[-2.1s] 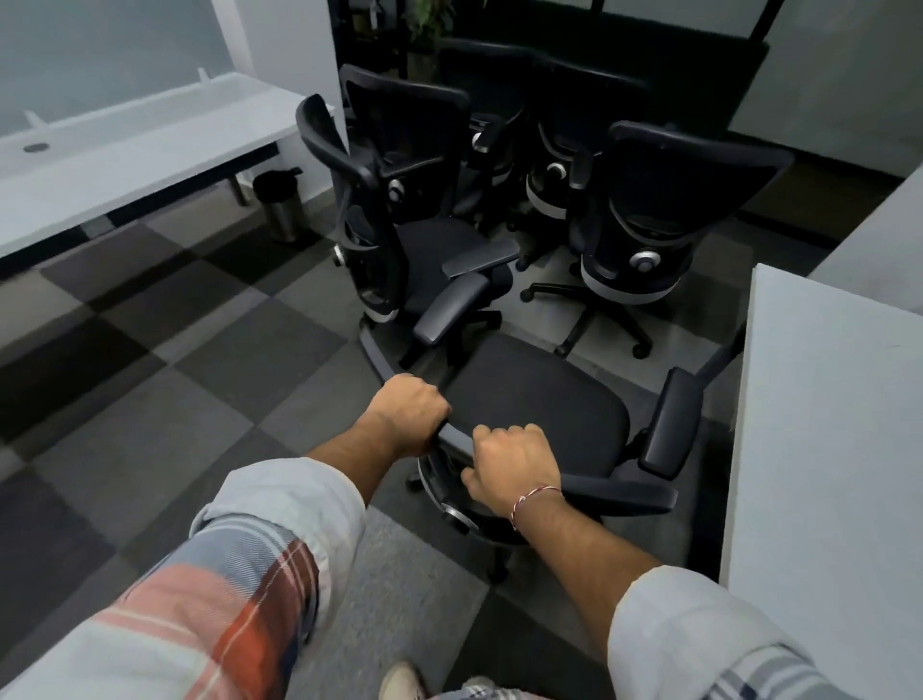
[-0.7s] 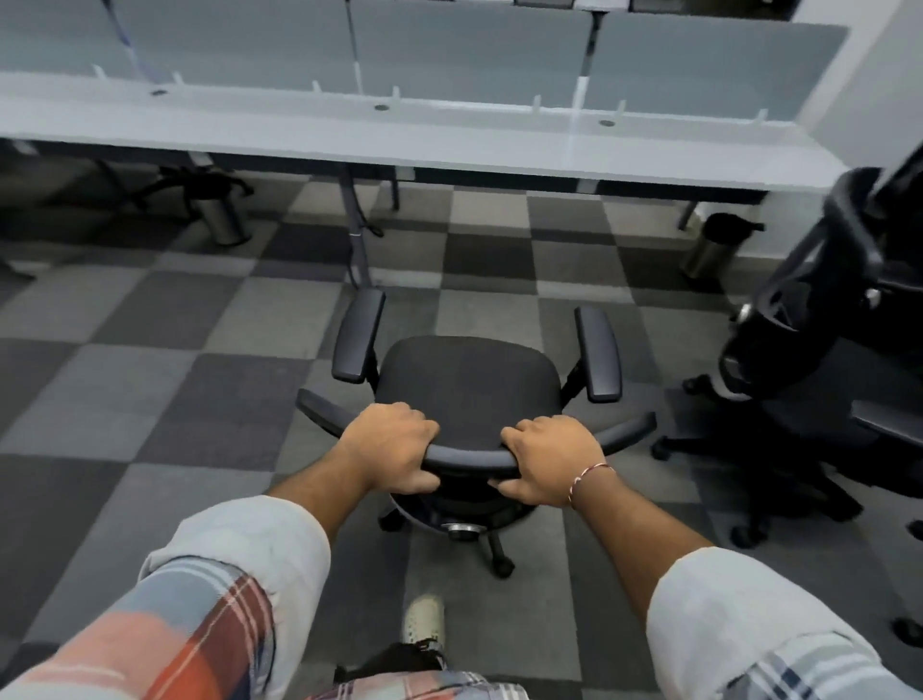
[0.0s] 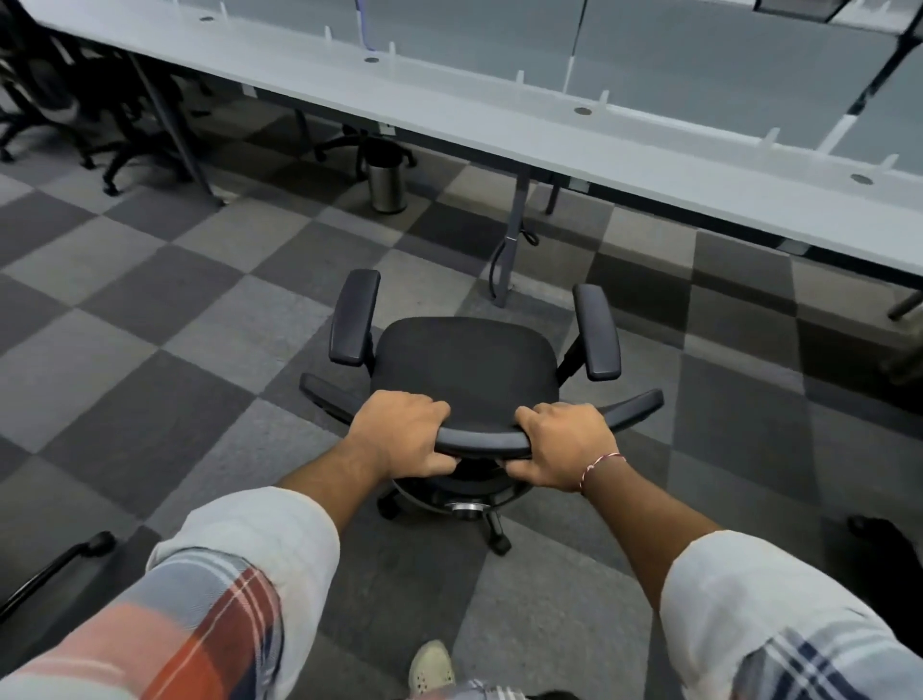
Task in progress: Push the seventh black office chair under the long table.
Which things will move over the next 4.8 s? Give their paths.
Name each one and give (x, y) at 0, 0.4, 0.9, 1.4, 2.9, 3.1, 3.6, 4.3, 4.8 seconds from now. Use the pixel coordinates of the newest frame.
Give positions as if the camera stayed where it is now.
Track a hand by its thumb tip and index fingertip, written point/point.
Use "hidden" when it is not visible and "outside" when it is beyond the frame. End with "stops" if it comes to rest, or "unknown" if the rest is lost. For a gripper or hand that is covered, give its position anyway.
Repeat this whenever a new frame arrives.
black mesh-back office chair: (469, 408) (397, 333) (343, 244) (290, 184) (166, 66) (145, 57) (118, 46) (86, 42) (38, 52)
left hand: (456, 456)/(428, 427) (392, 370)/(364, 351) (349, 269)/(321, 261) (301, 203)/(273, 197) (167, 81)/(149, 79) (147, 71)/(128, 66) (116, 58)/(100, 56) (76, 55)/(65, 50) (18, 64)/(13, 57)
right hand: (503, 461)/(527, 431) (436, 376)/(456, 352) (390, 272)/(402, 250) (334, 205)/(345, 187) (187, 77)/(204, 73) (164, 65)/(183, 65) (141, 63)/(153, 53) (95, 58)/(113, 53) (28, 66)/(50, 62)

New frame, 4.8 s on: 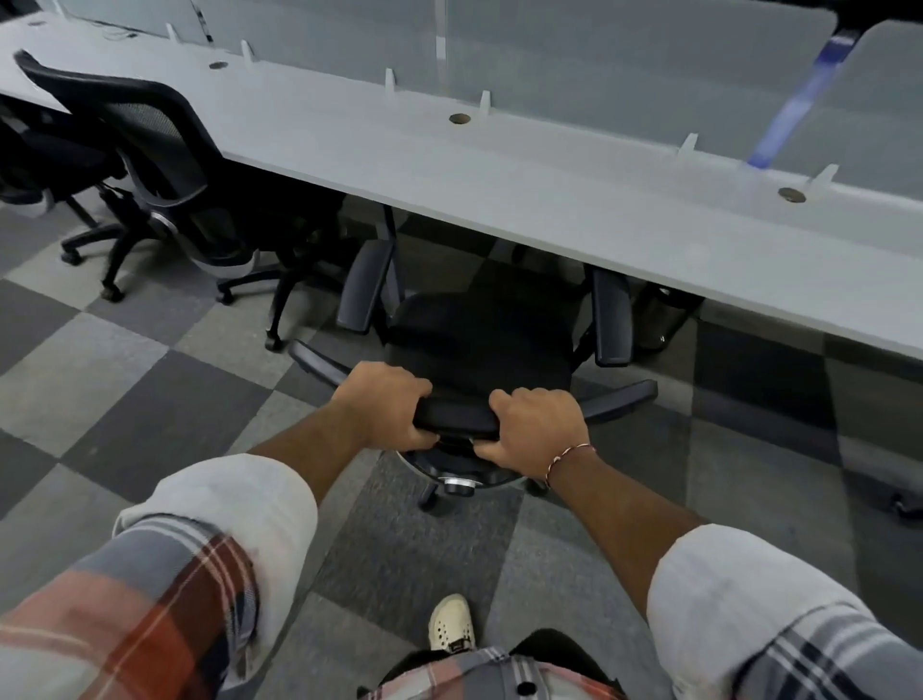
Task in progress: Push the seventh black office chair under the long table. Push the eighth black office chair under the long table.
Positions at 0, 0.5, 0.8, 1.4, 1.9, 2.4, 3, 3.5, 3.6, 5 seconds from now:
black mesh-back office chair: (473, 393) (416, 558) (360, 654) (271, 690) (298, 576) (393, 415) (466, 285) (484, 241) (482, 240) (524, 312)
left hand: (439, 430)/(416, 407) (400, 583)/(381, 545) (356, 659)/(340, 621) (279, 688)/(264, 652) (301, 589)/(287, 553) (371, 438)/(364, 412) (440, 315)/(429, 294) (474, 267)/(462, 250) (477, 266)/(464, 248) (658, 547)/(701, 491)
right hand: (471, 440)/(504, 415) (406, 592)/(446, 567) (369, 670)/(414, 646) outside/(415, 685) (365, 631)/(418, 595) (426, 466)/(470, 443) (489, 332)/(520, 316) (516, 284)/(546, 262) (516, 285)/(546, 262) (677, 565)/(740, 532)

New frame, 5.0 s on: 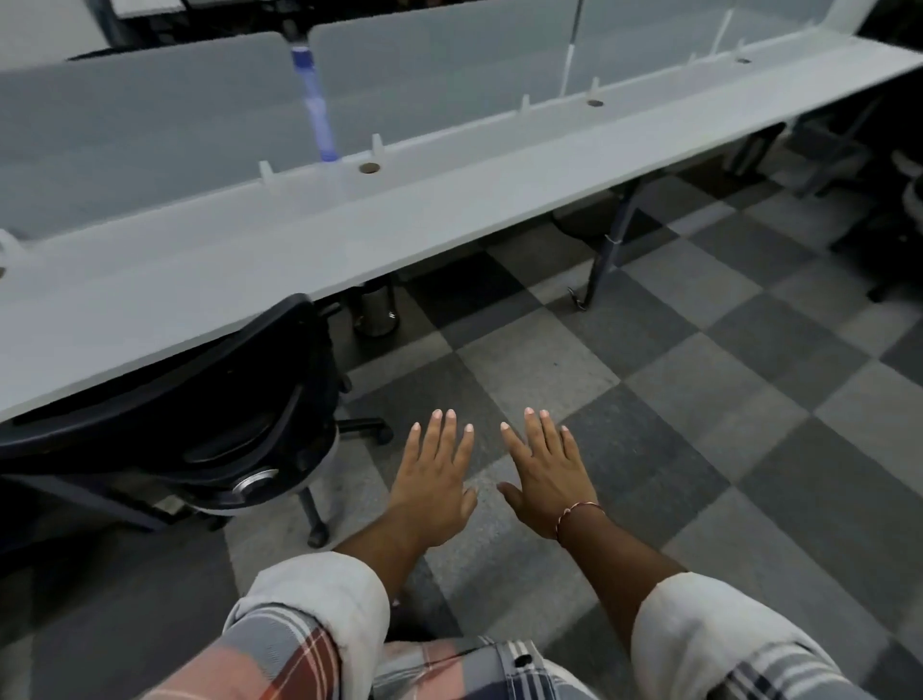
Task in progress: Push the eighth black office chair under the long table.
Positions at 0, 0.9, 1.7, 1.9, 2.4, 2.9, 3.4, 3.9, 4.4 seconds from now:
left hand: (479, 482)/(467, 419) (688, 388)/(689, 364) outside outside outside outside outside outside outside
right hand: (498, 479)/(506, 419) (704, 384)/(738, 350) outside outside outside outside outside outside outside

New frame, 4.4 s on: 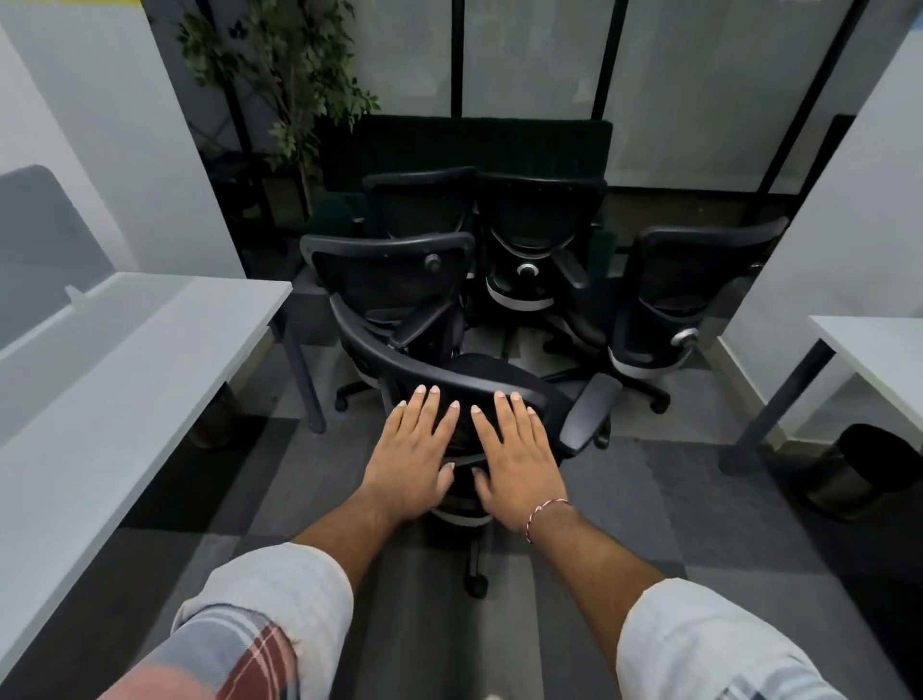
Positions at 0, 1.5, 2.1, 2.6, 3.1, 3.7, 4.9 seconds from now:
black mesh-back office chair: (461, 419) (470, 442) (475, 479) (488, 529) (489, 559) (510, 642) outside
left hand: (448, 471)/(447, 407) (406, 406)/(398, 385) (395, 462)/(389, 436) (393, 558)/(387, 526) (349, 579)/(349, 544) (312, 672)/(336, 629) outside
right hand: (479, 473)/(477, 408) (429, 417)/(448, 406) (422, 477)/(446, 467) (423, 587)/(455, 579) (369, 619)/(401, 621) outside outside

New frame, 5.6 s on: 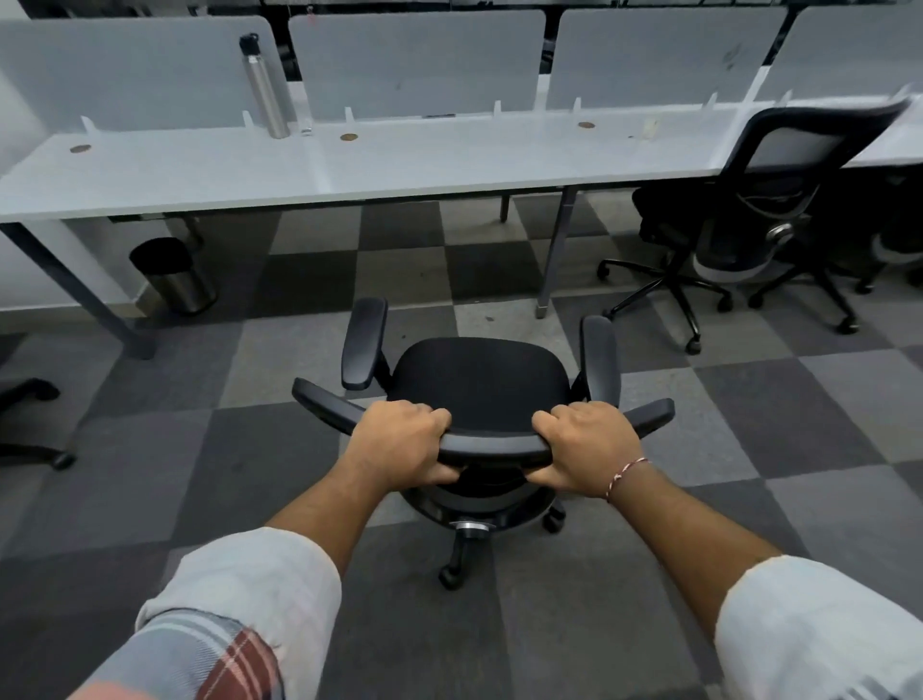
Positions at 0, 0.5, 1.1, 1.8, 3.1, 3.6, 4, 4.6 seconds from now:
black mesh-back office chair: (480, 430) (538, 360) (570, 288) (584, 272) (520, 346) (515, 324) (484, 287) (445, 238)
left hand: (460, 459)/(431, 433) (544, 357)/(517, 337) (579, 264)/(561, 246) (589, 246)/(580, 233) (536, 342)/(517, 328) (522, 303)/(504, 288) (490, 265)/(473, 254) (445, 209)/(430, 198)
right hand: (534, 479)/(559, 444) (576, 360)/(587, 337) (606, 270)/(621, 255) (621, 249)/(636, 234) (573, 340)/(587, 318) (560, 303)/(572, 284) (523, 263)/(534, 246) (470, 203)/(476, 189)

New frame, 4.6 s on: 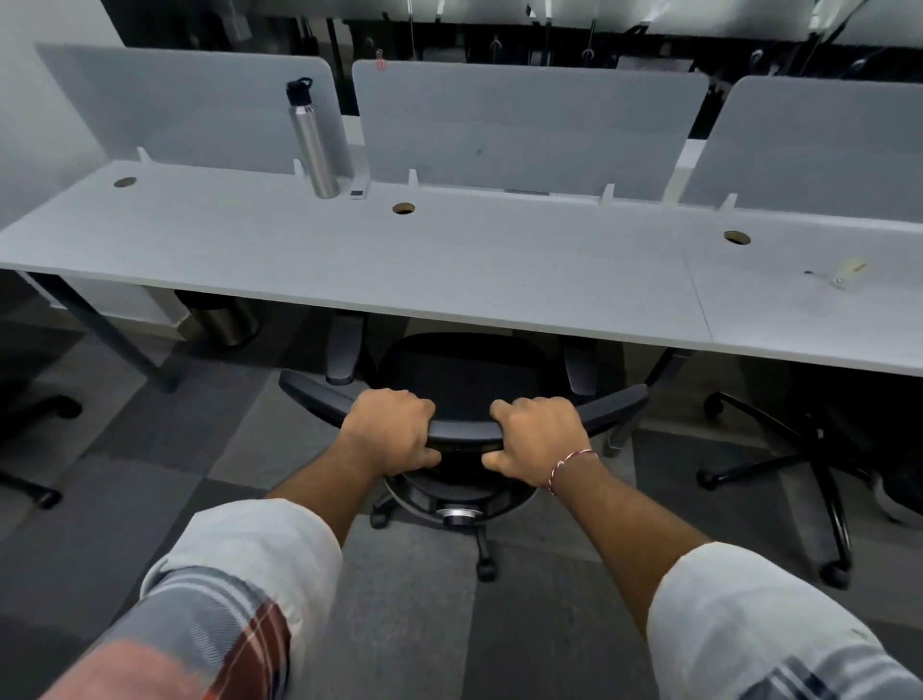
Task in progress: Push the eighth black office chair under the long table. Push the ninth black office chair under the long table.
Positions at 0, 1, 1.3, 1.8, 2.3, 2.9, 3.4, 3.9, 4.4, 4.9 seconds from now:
black mesh-back office chair: (461, 426) (426, 416) (430, 414) (464, 382) (498, 366) (491, 371) (483, 374) (483, 374) hidden hidden
left hand: (439, 447)/(418, 424) (374, 428)/(355, 409) (383, 417)/(365, 397) (438, 364)/(422, 345) (486, 334)/(469, 315) (471, 364)/(466, 311) (359, 454)/(353, 395) (177, 525)/(161, 482) (15, 498)/outside outside
right hand: (484, 448)/(504, 417) (417, 437)/(447, 415) (423, 430)/(453, 406) (471, 370)/(493, 348) (521, 336)/(536, 315) (498, 353)/(526, 328) (394, 449)/(402, 376) (200, 497)/(205, 424) (49, 479)/(34, 427) outside

